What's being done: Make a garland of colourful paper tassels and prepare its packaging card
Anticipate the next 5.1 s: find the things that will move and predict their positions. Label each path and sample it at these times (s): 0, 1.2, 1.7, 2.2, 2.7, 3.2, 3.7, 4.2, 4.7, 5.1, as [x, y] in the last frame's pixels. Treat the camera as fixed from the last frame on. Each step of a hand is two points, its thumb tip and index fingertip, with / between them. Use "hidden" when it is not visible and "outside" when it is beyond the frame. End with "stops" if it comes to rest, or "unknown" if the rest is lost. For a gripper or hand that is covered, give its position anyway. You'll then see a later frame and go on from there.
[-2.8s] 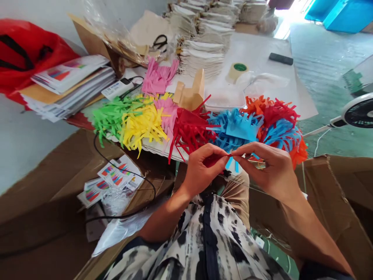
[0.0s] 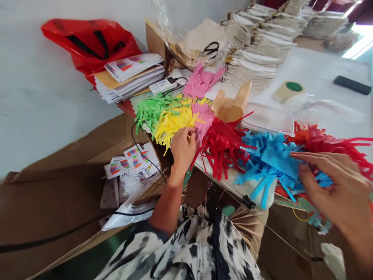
pink fringed tissue paper: hidden [198, 125] [206, 126] [208, 125] [211, 126] [203, 127] [203, 120] [242, 143] [318, 188] [283, 203]
left hand: [195, 134]/[197, 132] [193, 133]/[196, 122] [193, 133]/[200, 130] [197, 132]/[203, 126] [211, 137]/[213, 121] [202, 129]/[199, 121] [197, 125]/[199, 118] [195, 125]/[200, 121] [220, 133]/[227, 132] [318, 227]/[297, 208]
right hand: [298, 168]/[290, 158] [205, 128]/[204, 128] [225, 147]/[221, 145] [342, 263]/[339, 267] [262, 179]/[259, 175] [210, 129]/[205, 124] [212, 117]/[212, 116] unknown

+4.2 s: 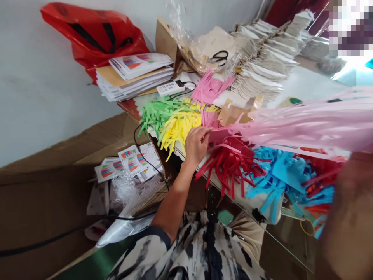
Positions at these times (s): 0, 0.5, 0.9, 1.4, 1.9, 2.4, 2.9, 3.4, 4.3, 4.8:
pink fringed tissue paper: [263, 158] [345, 212] [315, 227] outside [273, 218] [272, 212] [266, 207] [270, 206] [275, 209] [275, 209]
left hand: [208, 134]/[214, 130] [252, 151]/[257, 149] [361, 258]/[333, 234] outside/[311, 258] [272, 253]/[287, 224] [259, 220]/[266, 217] [253, 196]/[248, 200] [261, 203]/[271, 193] [268, 232]/[277, 222] [264, 216]/[272, 215]

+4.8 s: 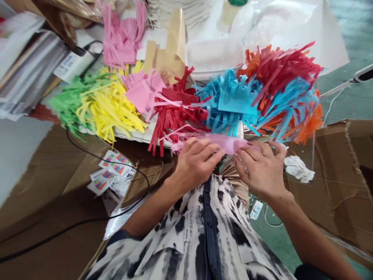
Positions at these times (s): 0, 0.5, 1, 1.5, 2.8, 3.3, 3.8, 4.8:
pink fringed tissue paper: [227, 145] [227, 151] [225, 150] [222, 150] [234, 150] [228, 148] [224, 147] [231, 149]
left hand: [215, 157]/[222, 152] [223, 165]/[227, 161] [216, 155]/[215, 155] [209, 147]/[205, 148] [225, 157]/[229, 154] [224, 151]/[219, 151] [213, 143]/[207, 146] [223, 149]/[224, 149]
right hand: [237, 158]/[235, 152] [233, 164]/[233, 160] [239, 155]/[239, 154] [241, 149]/[243, 153] [251, 160]/[244, 158] [237, 151]/[236, 151] [239, 147]/[242, 150] [241, 155]/[239, 152]

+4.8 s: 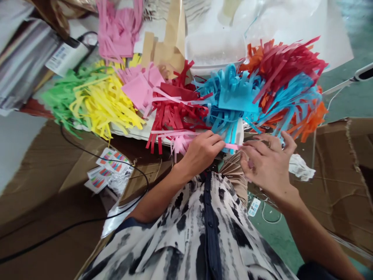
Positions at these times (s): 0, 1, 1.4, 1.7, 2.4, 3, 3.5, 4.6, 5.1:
pink fringed tissue paper: [231, 146] [229, 142] [223, 148] [219, 154] [226, 194] [229, 184] [210, 171] [188, 142] [193, 155]
left hand: [223, 146]/[223, 147] [216, 140]/[221, 142] [219, 155]/[223, 152] [217, 160]/[220, 158] [235, 177]/[233, 178] [238, 153]/[229, 155] [232, 145]/[224, 133] [203, 123]/[201, 128] [221, 145]/[219, 146]
right hand: [242, 153]/[239, 150] [241, 146]/[241, 146] [233, 153]/[227, 149] [227, 162]/[220, 158] [248, 171]/[234, 172] [241, 144]/[238, 153] [232, 137]/[234, 145] [219, 45]/[220, 44] [226, 139]/[227, 135]

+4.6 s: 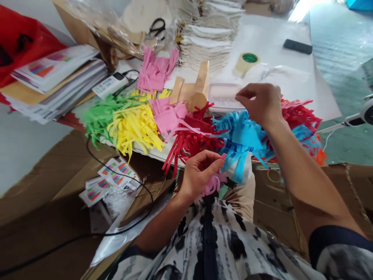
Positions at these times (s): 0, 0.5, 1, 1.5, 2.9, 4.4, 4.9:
pink fringed tissue paper: [216, 177] [218, 185] [220, 192] [220, 190] [290, 100] [270, 115] [270, 115]
left hand: [225, 160]/[221, 162] [243, 183]/[239, 182] [245, 193]/[241, 192] [249, 199]/[234, 183] [215, 163]/[216, 164] [148, 122]/[151, 123] [154, 122]/[155, 122]
right hand: [237, 98]/[237, 96] [246, 177]/[246, 173] [248, 189]/[252, 183] [244, 193]/[245, 182] [282, 130]/[279, 120] [160, 114]/[163, 119] [221, 152]/[225, 155]

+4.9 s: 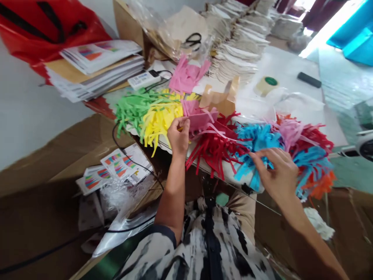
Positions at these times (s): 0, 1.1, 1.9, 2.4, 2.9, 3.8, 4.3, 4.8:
pink fringed tissue paper: [199, 121] [198, 122] [196, 119] [202, 94] [258, 112] [279, 230] [262, 191] [261, 186]
left hand: [189, 120]/[188, 120] [188, 122]/[190, 120] [189, 118]/[189, 119] [185, 118]/[185, 113] [211, 134]/[218, 121] [278, 207]/[270, 193] [256, 205]/[266, 193] [253, 196]/[251, 195]
right hand: [254, 156]/[256, 160] [201, 120]/[201, 113] [196, 113]/[197, 115] [215, 67]/[216, 73] [287, 129]/[295, 117] [300, 218]/[302, 223] [272, 185]/[273, 181] [275, 205]/[267, 204]

